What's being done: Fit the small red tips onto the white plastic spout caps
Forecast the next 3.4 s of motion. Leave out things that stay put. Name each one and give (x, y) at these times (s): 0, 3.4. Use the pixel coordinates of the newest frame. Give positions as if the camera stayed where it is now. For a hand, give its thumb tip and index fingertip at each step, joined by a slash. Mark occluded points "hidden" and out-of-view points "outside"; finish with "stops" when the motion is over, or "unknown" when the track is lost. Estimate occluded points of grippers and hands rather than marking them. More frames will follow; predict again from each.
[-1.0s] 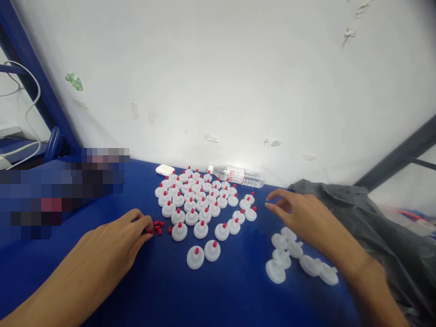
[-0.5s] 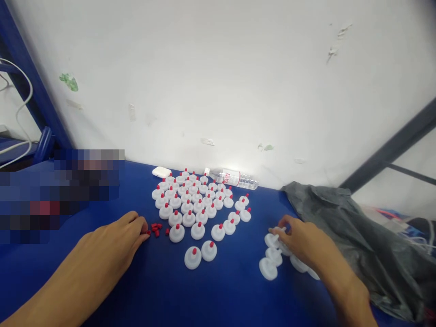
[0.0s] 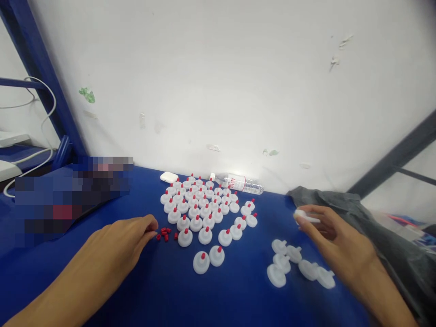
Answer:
white plastic spout cap: (305, 216) (262, 250)
small red tip: (157, 231) (267, 245)
left hand: (153, 231)/(154, 239) (180, 232)/(188, 230)

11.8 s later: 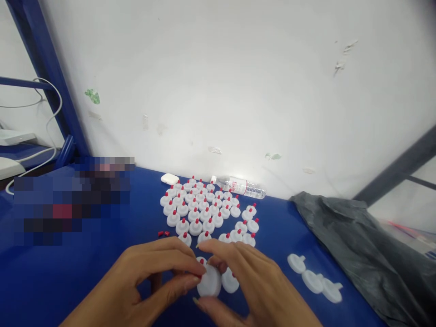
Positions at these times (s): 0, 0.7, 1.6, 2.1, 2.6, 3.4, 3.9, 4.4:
white plastic spout cap: (209, 282) (209, 282) (261, 256) stops
white plastic spout cap: (296, 263) (296, 263) (297, 263) (297, 263) (278, 263) (206, 272) (207, 270) (205, 267)
small red tip: (203, 269) (190, 271) (269, 249) (265, 253) stops
small red tip: hidden hidden hidden hidden (167, 234) (190, 261) (193, 264) (189, 257)
left hand: (199, 272)/(204, 279) (183, 276)/(202, 264) (147, 241)/(164, 232) unknown
right hand: (201, 292)/(202, 248) (199, 303)/(196, 262) (270, 268)/(259, 256) (304, 266)/(295, 254) (282, 268)/(272, 263) (207, 286)/(199, 263) (200, 281)/(201, 255) (197, 283)/(199, 249)

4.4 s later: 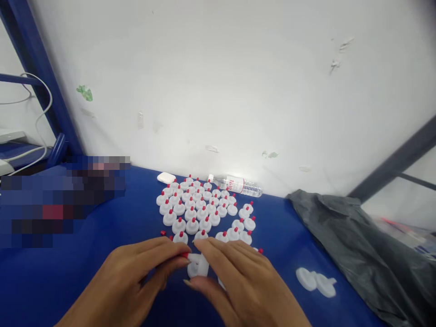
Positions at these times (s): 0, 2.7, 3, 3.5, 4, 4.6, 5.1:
white plastic spout cap: (198, 266) (260, 242) stops
white plastic spout cap: (306, 279) (291, 268) (286, 250) (212, 262) (210, 265) (210, 265) (199, 265)
small red tip: (185, 255) (265, 236) stops
small red tip: hidden hidden (164, 232) hidden hidden (190, 256) (182, 258)
right hand: (191, 282)/(194, 248) (296, 268)/(280, 255) (283, 250)/(275, 237) (200, 278)/(201, 240) (197, 283)/(196, 246) (200, 281)/(196, 251) (192, 277)/(190, 269)

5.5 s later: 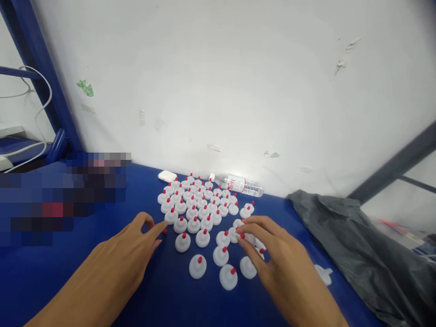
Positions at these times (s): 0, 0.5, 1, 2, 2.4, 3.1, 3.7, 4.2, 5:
white plastic spout cap: (248, 239) (237, 251) stops
white plastic spout cap: (324, 275) hidden hidden (217, 264) (220, 262) (206, 280) (205, 267) (208, 292) (266, 221)
small red tip: (242, 235) (241, 245) stops
small red tip: (165, 232) (167, 233) (170, 234) hidden hidden hidden (189, 259) (213, 241) (250, 213)
right hand: (246, 236)/(235, 235) (259, 241)/(252, 231) unknown

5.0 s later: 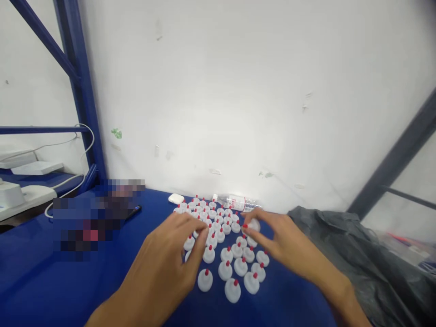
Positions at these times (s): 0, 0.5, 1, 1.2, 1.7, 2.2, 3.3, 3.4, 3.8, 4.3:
white plastic spout cap: (253, 229) (257, 213) (256, 215) (252, 218) (251, 223) hidden hidden hidden hidden hidden
small red tip: (245, 226) (261, 210) hidden hidden hidden hidden hidden hidden hidden hidden
left hand: (203, 228)/(207, 233) (175, 200)/(182, 200) (180, 206)/(187, 204) (182, 208)/(189, 208) (183, 207)/(191, 201) (185, 208)/(194, 202) (179, 199)/(177, 208) (179, 200)/(177, 209) (180, 200)/(178, 210) (172, 208)/(175, 209)
right hand: (251, 228)/(246, 229) (256, 210)/(255, 212) (257, 212)/(256, 212) (254, 214)/(251, 215) (251, 216)/(247, 217) (251, 212)/(237, 210) (248, 225)/(261, 242) stops

